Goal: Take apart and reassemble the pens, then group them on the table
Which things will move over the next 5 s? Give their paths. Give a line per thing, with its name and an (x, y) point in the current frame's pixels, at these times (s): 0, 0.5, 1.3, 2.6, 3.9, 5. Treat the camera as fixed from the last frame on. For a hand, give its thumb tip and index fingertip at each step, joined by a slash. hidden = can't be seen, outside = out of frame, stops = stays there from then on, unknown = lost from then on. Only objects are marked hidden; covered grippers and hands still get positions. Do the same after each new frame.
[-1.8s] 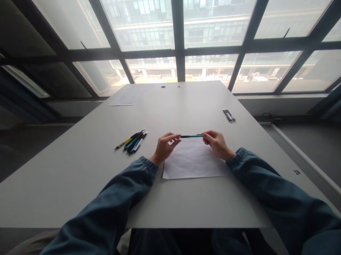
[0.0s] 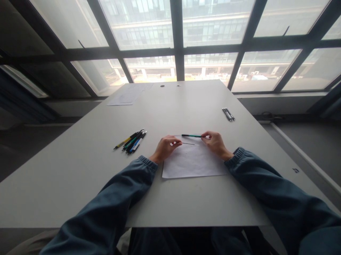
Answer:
left hand: (183, 143)/(182, 144) (183, 143)/(182, 144) (181, 142)/(182, 142) (168, 131)/(172, 131) (181, 144)/(181, 143) (180, 139)/(180, 140)
right hand: (202, 137)/(200, 137) (203, 140)/(201, 141) (197, 141)/(196, 145) (206, 132)/(203, 133) (199, 141)/(199, 143) (200, 138)/(199, 140)

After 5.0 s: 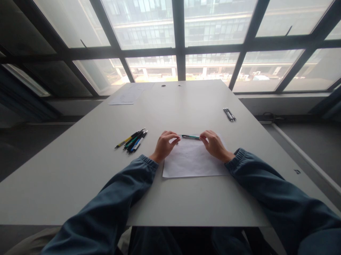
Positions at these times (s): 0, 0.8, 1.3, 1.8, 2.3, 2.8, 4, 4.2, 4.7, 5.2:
left hand: (181, 139)/(181, 139) (181, 139)/(181, 139) (183, 142)/(183, 141) (185, 144)/(183, 134) (178, 141)/(178, 139) (180, 139)/(180, 137) (184, 142)/(184, 140) (185, 143)/(186, 142) (185, 144)/(186, 143) (180, 138)/(181, 139)
right hand: (201, 138)/(200, 140) (200, 138)/(199, 141) (196, 143)/(196, 144) (197, 142)/(196, 144) (200, 137)/(199, 140) (200, 138)/(198, 140) (197, 140)/(196, 143) (197, 141)/(196, 144) (197, 142)/(196, 145) (201, 135)/(197, 135)

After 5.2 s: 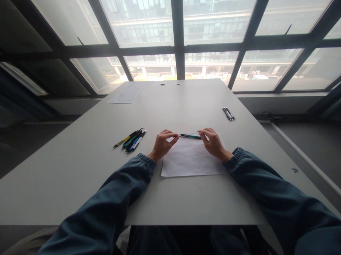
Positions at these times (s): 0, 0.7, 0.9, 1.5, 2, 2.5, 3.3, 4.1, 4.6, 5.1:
teal pen with black grip: (191, 136) (195, 136) (199, 131) (200, 131) (191, 136) stops
thin ink refill: (186, 135) (181, 131) (176, 128) (178, 129) (180, 136) hidden hidden hidden hidden hidden
left hand: (179, 137)/(180, 138) (175, 133)/(175, 134) (171, 131)/(171, 131) (172, 131)/(172, 132) (178, 136)/(178, 137) (180, 138)/(180, 138) (181, 138)/(181, 135) (180, 138)/(181, 138) (181, 139)/(182, 136) (179, 136)/(178, 132)
right hand: (200, 135)/(195, 134) (201, 137)/(199, 137) (205, 133)/(202, 133) (206, 133)/(202, 132) (200, 136)/(197, 137) stops

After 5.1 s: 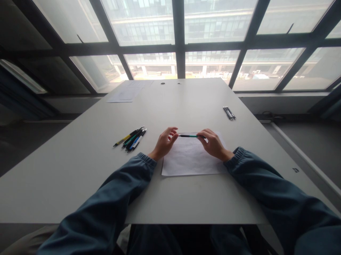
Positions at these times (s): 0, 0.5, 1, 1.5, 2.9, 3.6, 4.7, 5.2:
left hand: (179, 135)/(178, 131) (179, 134)/(177, 145) (182, 138)/(181, 137) (176, 134)/(177, 143) (182, 139)/(180, 134) (181, 137)/(179, 142) stops

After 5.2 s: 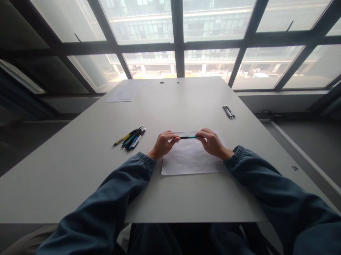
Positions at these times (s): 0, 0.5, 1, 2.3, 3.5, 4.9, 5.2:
teal pen with black grip: (189, 137) (190, 134) (190, 132) (236, 107) (236, 108) (231, 111) (231, 111)
left hand: (181, 138)/(180, 141) (178, 134)/(178, 132) (176, 132)/(176, 128) (172, 130)/(174, 132) (173, 131)/(175, 133) (173, 131)/(176, 134) (174, 133)/(177, 135)
right hand: (198, 137)/(195, 138) (197, 137)/(194, 137) (197, 135)/(194, 135) (238, 113)/(236, 113) (238, 116)/(236, 117) (239, 116)/(237, 116) (235, 111)/(231, 110)

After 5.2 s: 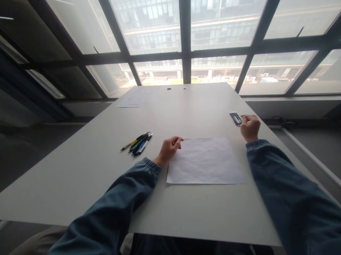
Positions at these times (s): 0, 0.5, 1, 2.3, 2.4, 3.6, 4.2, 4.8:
yellow pen with black grip: (131, 144) (131, 144) (124, 148) (191, 136) (194, 136) (197, 138) stops
left hand: (181, 139)/(184, 142) (182, 144)/(185, 143) (150, 132)/(151, 131) (181, 135)/(177, 134) (184, 136)/(180, 134) (184, 140)/(184, 137) stops
right hand: (244, 119)/(240, 117) (201, 148)/(198, 149) (202, 147)/(199, 149) (206, 136)/(204, 135) (207, 137)/(206, 136) (211, 139)/(212, 137) stops

